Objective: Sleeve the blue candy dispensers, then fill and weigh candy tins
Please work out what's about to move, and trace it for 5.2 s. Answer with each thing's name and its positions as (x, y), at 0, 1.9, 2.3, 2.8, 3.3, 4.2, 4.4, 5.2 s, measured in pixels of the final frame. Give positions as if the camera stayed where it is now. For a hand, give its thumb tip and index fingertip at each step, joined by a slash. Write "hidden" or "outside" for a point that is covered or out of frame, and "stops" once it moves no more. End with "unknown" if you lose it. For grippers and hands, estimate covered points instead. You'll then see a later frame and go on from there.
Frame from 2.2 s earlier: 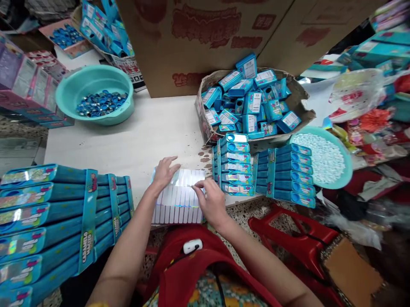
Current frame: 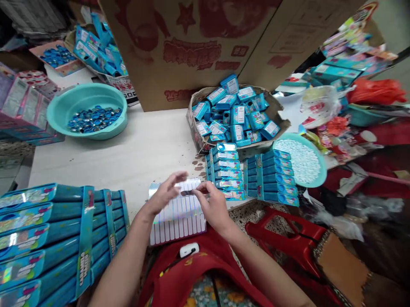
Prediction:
sleeved pack of blue candy dispensers: (227, 171) (158, 150) stops
small holographic sticker: hidden hidden hidden hidden (199, 195) (225, 193) stops
left hand: (182, 184)/(186, 175) (152, 147)/(154, 147) (168, 190)/(167, 183) (169, 184)/(171, 187) (198, 197)/(198, 199) (221, 192)/(214, 199) (218, 194)/(211, 201) (170, 193)/(172, 194)
right hand: (196, 191)/(196, 194) (166, 146)/(168, 140) (177, 193)/(179, 182) (175, 197)/(172, 190) (204, 192)/(204, 193) (229, 191)/(230, 192) (230, 191)/(233, 193) (173, 202)/(173, 188)

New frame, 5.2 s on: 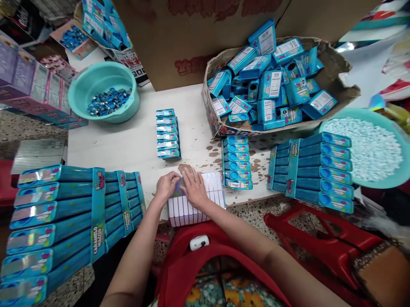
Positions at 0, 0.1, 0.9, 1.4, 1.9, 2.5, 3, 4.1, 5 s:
small holographic sticker: (179, 180) (181, 179) (230, 177) (237, 174) stops
small holographic sticker: hidden hidden hidden hidden (177, 180) (192, 183) (234, 165) stops
small holographic sticker: hidden hidden hidden hidden hidden hidden hidden (169, 184) (236, 154)
left hand: (179, 178)/(181, 179) (179, 178)/(181, 178) (228, 174)/(228, 170) (216, 177)/(215, 174) (174, 179)/(174, 180) (193, 180)/(193, 174) (231, 162)/(231, 160) (168, 179)/(168, 177) (229, 154)/(231, 149)
right hand: (182, 187)/(182, 173) (184, 191)/(182, 179) (240, 176)/(240, 176) (249, 172)/(255, 171) (181, 187)/(180, 175) (202, 182)/(203, 185) (244, 162)/(246, 162) (173, 193)/(171, 186) (243, 153)/(244, 153)

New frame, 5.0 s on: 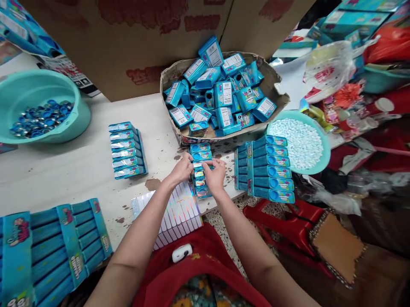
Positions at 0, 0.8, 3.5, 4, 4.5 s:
left hand: (192, 166)/(194, 161) (131, 203)/(132, 205) unknown
right hand: (205, 162)/(207, 162) (147, 205)/(141, 198) (209, 158)/(216, 150) unknown

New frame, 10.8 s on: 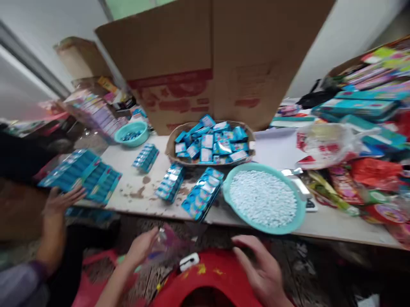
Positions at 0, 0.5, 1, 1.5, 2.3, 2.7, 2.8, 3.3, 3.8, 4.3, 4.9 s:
holographic sticker sheet: hidden (112, 252) (123, 222) (130, 196) (130, 201) (131, 203) (130, 202) (130, 202) (138, 209) (140, 213) (132, 215)
right hand: (243, 251)/(241, 240) (135, 228)/(140, 219) (146, 208)/(153, 202) (144, 194)/(148, 192) (146, 196)/(151, 200) (147, 200)/(152, 204) (147, 201)/(151, 205) (142, 205)/(143, 205) (151, 207)/(152, 211) (155, 210)/(156, 214) (152, 211)/(152, 215)

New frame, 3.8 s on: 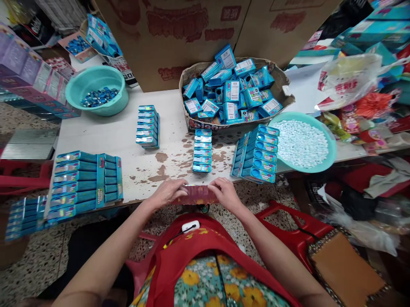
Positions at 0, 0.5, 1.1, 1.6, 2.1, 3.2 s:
holographic sticker sheet: (191, 194) (195, 197) (179, 201) (169, 189) (171, 181) (173, 179)
left hand: (189, 193)/(187, 190) (189, 194)/(185, 192) (167, 196)/(161, 202) (147, 178)/(144, 186) (195, 176)/(196, 180) (186, 163)/(186, 164)
right hand: (208, 186)/(209, 190) (213, 187)/(213, 191) (200, 190)/(202, 193) (194, 183)/(194, 181) (201, 175)/(197, 175) (214, 166)/(214, 169)

